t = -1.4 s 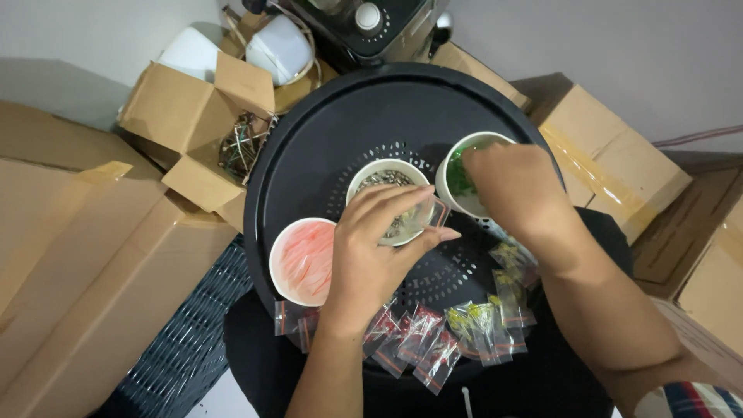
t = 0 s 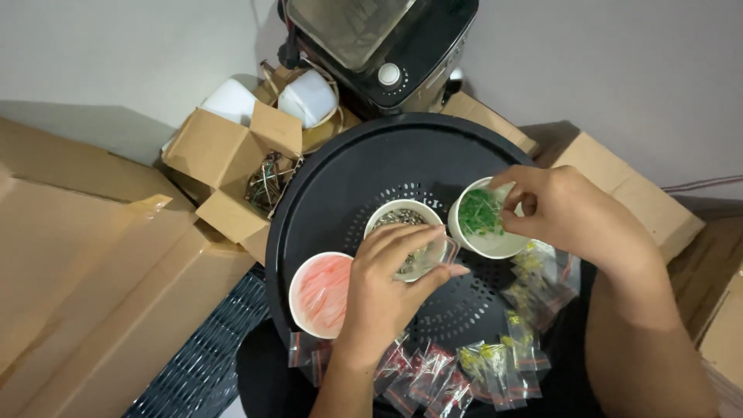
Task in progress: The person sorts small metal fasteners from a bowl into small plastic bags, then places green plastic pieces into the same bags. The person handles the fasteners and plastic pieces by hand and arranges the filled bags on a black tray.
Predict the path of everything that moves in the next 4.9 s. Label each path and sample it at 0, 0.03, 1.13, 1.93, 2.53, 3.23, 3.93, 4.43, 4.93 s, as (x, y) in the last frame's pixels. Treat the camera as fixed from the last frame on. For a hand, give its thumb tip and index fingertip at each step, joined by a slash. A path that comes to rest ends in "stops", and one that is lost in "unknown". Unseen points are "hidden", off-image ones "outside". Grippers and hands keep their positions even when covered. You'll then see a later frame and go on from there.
small clear zip bag: (433, 252) (432, 252) (435, 253) (435, 255) (440, 259) (446, 264) (435, 258) (432, 250) (428, 249)
left hand: (461, 267)/(441, 231) (461, 267)/(441, 231) (464, 269)/(443, 231) (464, 269)/(446, 233) (466, 271)/(451, 236) (474, 283)/(457, 238) (464, 276)/(440, 231) (457, 265)/(438, 227) (449, 264)/(432, 228)
right hand: (512, 216)/(491, 190) (513, 216)/(495, 192) (491, 254)/(479, 239) (497, 228)/(492, 238) (498, 231)/(485, 229) (482, 238)/(481, 221) (486, 234)/(484, 221) (474, 235)/(474, 216) (485, 230)/(474, 216)

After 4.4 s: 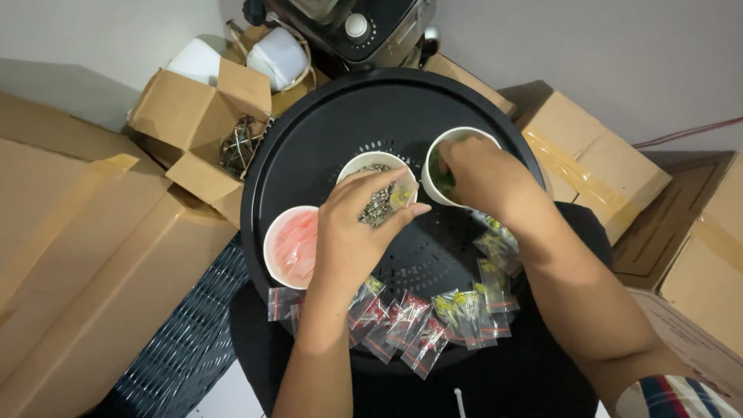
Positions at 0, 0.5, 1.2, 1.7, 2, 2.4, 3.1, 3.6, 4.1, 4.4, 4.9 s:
right hand: (450, 189)/(451, 171) (457, 178)/(447, 164) (446, 160)/(450, 117) (451, 162)/(438, 139) (454, 180)/(442, 181) (451, 179)/(440, 183) (424, 188)/(421, 181) (460, 161)/(462, 159) (476, 168)/(471, 161) (472, 176)/(464, 159) (467, 161)/(458, 149)

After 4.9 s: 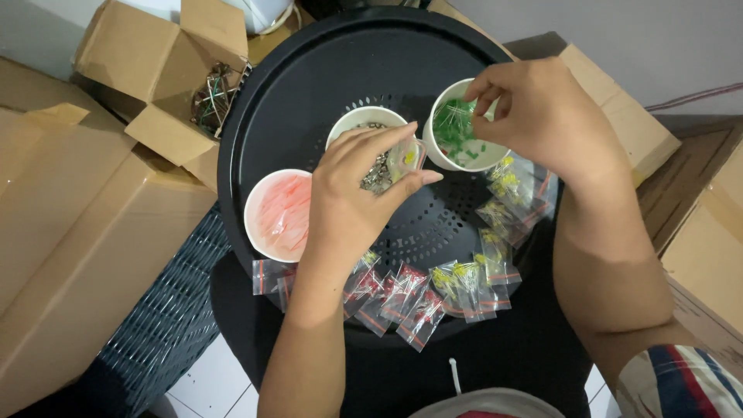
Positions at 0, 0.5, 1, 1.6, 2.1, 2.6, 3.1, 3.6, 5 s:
small clear zip bag: (406, 157) (406, 158) (405, 160) (407, 166) (408, 154) (396, 142) (392, 145) stops
left hand: (436, 175)/(414, 130) (436, 174)/(414, 129) (438, 177)/(416, 131) (442, 180)/(424, 134) (434, 170)/(410, 123) (420, 160)/(395, 116) (415, 160)/(392, 116) (420, 160)/(397, 119) (417, 159)/(398, 119)
right hand: (479, 120)/(469, 105) (470, 115)/(468, 117) (469, 127)/(475, 123) (447, 159)/(451, 146) (460, 113)/(470, 107) (447, 138)/(460, 113) (487, 121)/(473, 122) (469, 135)/(462, 128) (493, 131)/(478, 135)

